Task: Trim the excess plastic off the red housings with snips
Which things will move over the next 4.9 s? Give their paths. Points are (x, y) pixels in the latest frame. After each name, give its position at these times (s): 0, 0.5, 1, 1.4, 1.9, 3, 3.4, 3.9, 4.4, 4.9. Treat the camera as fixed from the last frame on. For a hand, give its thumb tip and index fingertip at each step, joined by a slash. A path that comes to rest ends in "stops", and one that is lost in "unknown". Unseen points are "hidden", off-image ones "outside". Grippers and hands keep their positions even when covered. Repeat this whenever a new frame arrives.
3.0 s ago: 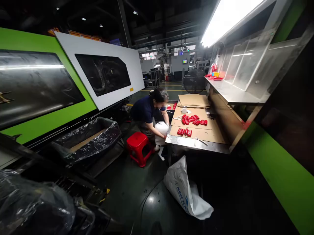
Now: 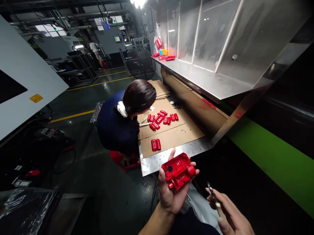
red plastic housing: (179, 172) (185, 179) (187, 182) (190, 182) (192, 182) (200, 191) (199, 198) (200, 202) stops
snips with cream handles: hidden (214, 210) (217, 213) (219, 213) (224, 215) (278, 233) outside outside outside outside
left hand: (159, 167)/(172, 151) (174, 190)/(178, 155) (180, 197)/(182, 158) (185, 199)/(186, 158) (185, 190)/(186, 160) (180, 170)/(209, 168) (185, 177)/(215, 177) (188, 181)/(218, 189) (189, 182)/(218, 186) (188, 181)/(219, 186)

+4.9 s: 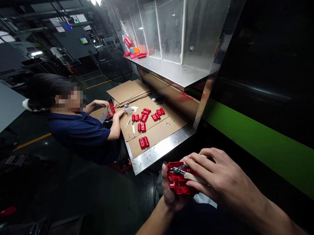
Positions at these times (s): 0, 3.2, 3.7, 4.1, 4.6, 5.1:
red plastic housing: (180, 178) (165, 168) (166, 176) (171, 177) (179, 176) (181, 177)
snips with cream handles: (188, 174) hidden (224, 165) (210, 166) (188, 167) (188, 168)
left hand: (165, 163)/(189, 160) (145, 180)/(158, 148) (146, 204)/(157, 147) (166, 214)/(154, 150) (193, 203)/(158, 158) (196, 203)/(160, 160)

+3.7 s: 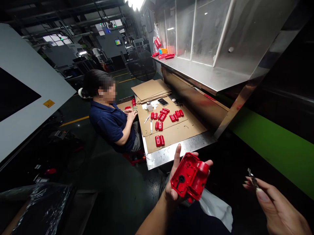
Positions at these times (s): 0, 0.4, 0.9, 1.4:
red plastic housing: (190, 178) (196, 180) (202, 181) (205, 183)
snips with cream handles: (255, 183) (237, 180) (212, 175) (212, 176)
left hand: (171, 198)/(180, 147) (190, 214)/(179, 150) (218, 213)/(181, 158) (221, 214)/(182, 160)

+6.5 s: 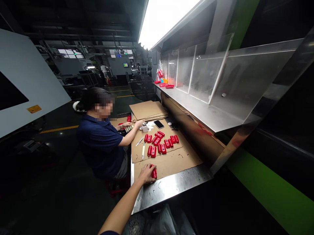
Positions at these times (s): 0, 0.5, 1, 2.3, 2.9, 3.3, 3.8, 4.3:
red plastic housing: (153, 172) (172, 223) outside outside outside outside outside outside
left hand: (157, 176)/(156, 166) outside/(165, 194) outside/(187, 227) outside/(188, 218) outside/(195, 219) (167, 231)/(199, 226) (169, 232)/outside (172, 232)/outside

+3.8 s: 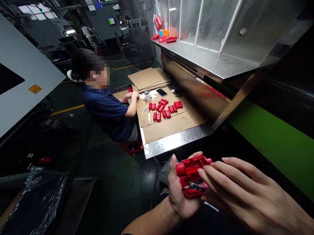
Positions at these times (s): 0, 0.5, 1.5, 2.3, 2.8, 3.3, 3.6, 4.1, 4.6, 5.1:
red plastic housing: (193, 175) (194, 175) (195, 168) (199, 170) (174, 155) (174, 155) (174, 162) (177, 168) (181, 174) (185, 175)
snips with cream handles: (200, 188) (199, 188) (223, 186) (213, 190) (227, 176) (239, 163) (202, 162) (190, 161) (189, 163) (192, 165)
left hand: (173, 154)/(199, 154) (176, 155)/(200, 154) (177, 154)/(191, 147) (183, 164)/(195, 153) (156, 148)/(171, 140) (150, 155)/(168, 141) (162, 177)/(159, 142) (176, 200)/(160, 148) (183, 181)/(169, 157) (190, 195)/(172, 158)
right hand: (208, 192)/(200, 178) (209, 191)/(201, 177) (217, 204)/(219, 175) (201, 183)/(203, 186) unknown

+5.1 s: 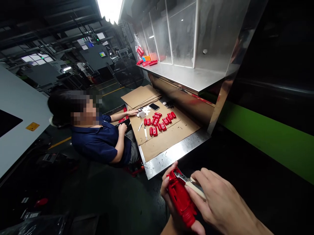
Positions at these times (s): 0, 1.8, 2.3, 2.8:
red plastic housing: (182, 196) (163, 179) (164, 173) (155, 181)
snips with cream handles: (188, 182) (245, 179) (216, 173) (196, 168)
left hand: (189, 219)/(167, 178) (144, 183)/(156, 160) (141, 171)/(161, 156) (153, 181)/(156, 167)
right hand: (190, 184)/(196, 188) (254, 191)/(247, 181) unknown

